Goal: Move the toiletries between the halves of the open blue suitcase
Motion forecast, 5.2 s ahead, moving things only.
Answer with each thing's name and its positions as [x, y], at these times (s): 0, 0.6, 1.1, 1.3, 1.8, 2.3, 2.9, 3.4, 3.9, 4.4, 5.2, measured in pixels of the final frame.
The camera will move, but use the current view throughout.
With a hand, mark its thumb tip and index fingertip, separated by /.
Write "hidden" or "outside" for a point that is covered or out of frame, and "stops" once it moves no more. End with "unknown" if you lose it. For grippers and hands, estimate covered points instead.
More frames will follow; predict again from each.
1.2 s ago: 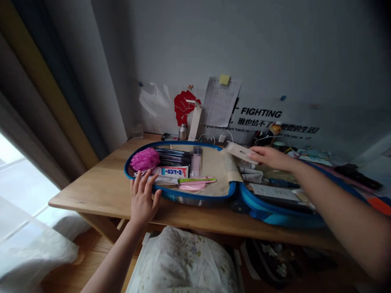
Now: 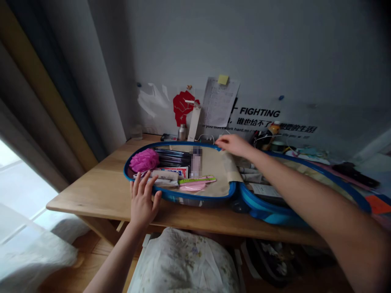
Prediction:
white tube: [252, 177] [251, 177] [250, 148] [206, 151] [171, 162] [171, 162] [170, 165] stops
small white tube: [246, 165] [246, 165] [246, 165] [246, 165] [246, 165] [246, 165] [246, 165] [246, 165] [247, 170] [219, 166] [171, 161]
right hand: [216, 144]/[213, 146] [255, 179]/[254, 176] [250, 148]/[251, 148] [210, 150]/[209, 149] [176, 161]/[175, 158] [174, 161]/[174, 159] [180, 160]/[176, 160] [243, 157]/[243, 160] [251, 174]/[250, 171] unknown

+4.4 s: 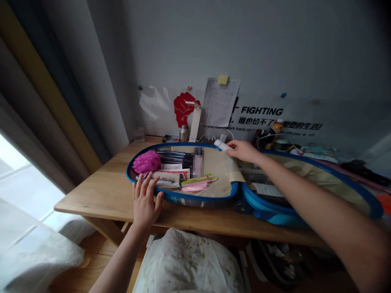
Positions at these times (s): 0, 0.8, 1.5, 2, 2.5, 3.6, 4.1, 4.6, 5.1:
small white tube: [220, 167] [173, 162] stops
small dark cosmetic bottle: hidden hidden hidden [247, 164] [252, 150] [167, 154] [170, 156] stops

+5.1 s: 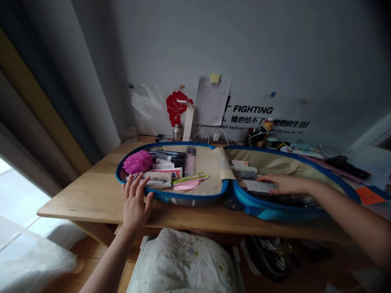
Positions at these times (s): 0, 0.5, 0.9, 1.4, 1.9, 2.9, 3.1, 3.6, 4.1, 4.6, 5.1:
large white box: [261, 187] [262, 186] [267, 174] [204, 135] [162, 144] stops
long glossy black case: [270, 198] [270, 198] [270, 198] hidden hidden hidden hidden [280, 196] [278, 163] [166, 172] [159, 179]
left hand: [150, 190]/[150, 177] [150, 190]/[149, 177] [150, 191]/[149, 177] [150, 190]/[149, 177] [150, 190]/[149, 177] [150, 190]/[150, 177] [150, 190]/[149, 177] [150, 190]/[149, 177] [149, 190]/[149, 177] [151, 190]/[137, 173] [157, 183]/[155, 166]
right hand: [270, 191]/[255, 183] [276, 194]/[260, 183] [283, 179]/[268, 170] [214, 143]/[211, 131] [169, 151]/[167, 140] [211, 138]/[209, 139] [253, 175]/[249, 174] [275, 209]/[265, 205] [272, 165]/[263, 154] [173, 178]/[174, 165] [157, 187]/[159, 174]

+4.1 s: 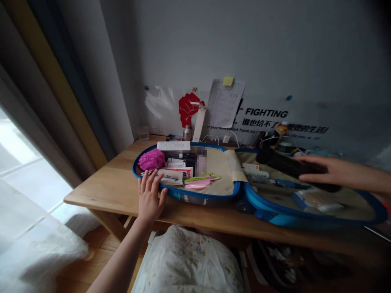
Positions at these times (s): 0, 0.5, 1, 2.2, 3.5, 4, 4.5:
long glossy black case: [294, 168] [181, 170] [173, 177] [181, 185] stops
small white and orange box: [251, 166] [251, 166] [251, 166] [251, 166] hidden [251, 147] [200, 163]
left hand: [163, 186]/[163, 174] [165, 187]/[154, 170] [172, 180]/[170, 164] [171, 181]/[174, 174] stops
right hand: [288, 171]/[278, 158] [187, 176]/[187, 165] [171, 184]/[173, 172] [271, 174]/[272, 172] unknown

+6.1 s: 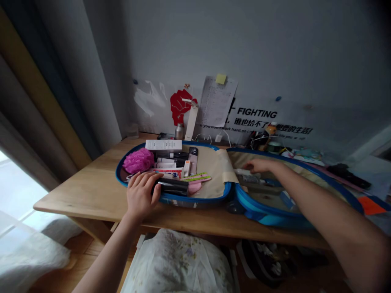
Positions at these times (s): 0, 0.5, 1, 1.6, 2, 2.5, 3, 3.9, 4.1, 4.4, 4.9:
pale green bottle with white cap: [244, 173] [245, 170] [248, 153] [175, 157] [162, 164] [160, 169] [165, 170] stops
clear bottle: [250, 179] [250, 179] [250, 179] hidden hidden hidden hidden [249, 177] [247, 169] [231, 145] [164, 158]
right hand: [243, 161]/[246, 164] [242, 170]/[242, 168] [249, 159]/[247, 153] [179, 163]/[176, 156] [166, 170]/[163, 162] [163, 175]/[158, 166] [192, 146]/[190, 147] [249, 181]/[246, 179] [252, 175]/[250, 172] [232, 150]/[229, 144] [165, 164]/[164, 156]

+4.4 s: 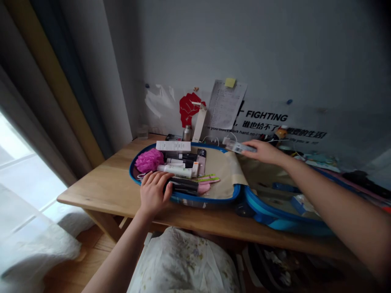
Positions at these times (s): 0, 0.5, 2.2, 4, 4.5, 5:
clear bottle: [240, 148] [175, 159] [177, 163] stops
tiny clear vial: hidden hidden [263, 185] [246, 153] [201, 168] hidden
right hand: [241, 153]/[238, 146] [175, 164]/[173, 157] [276, 190]/[274, 192] [241, 146]/[245, 155] [196, 163]/[202, 167] unknown

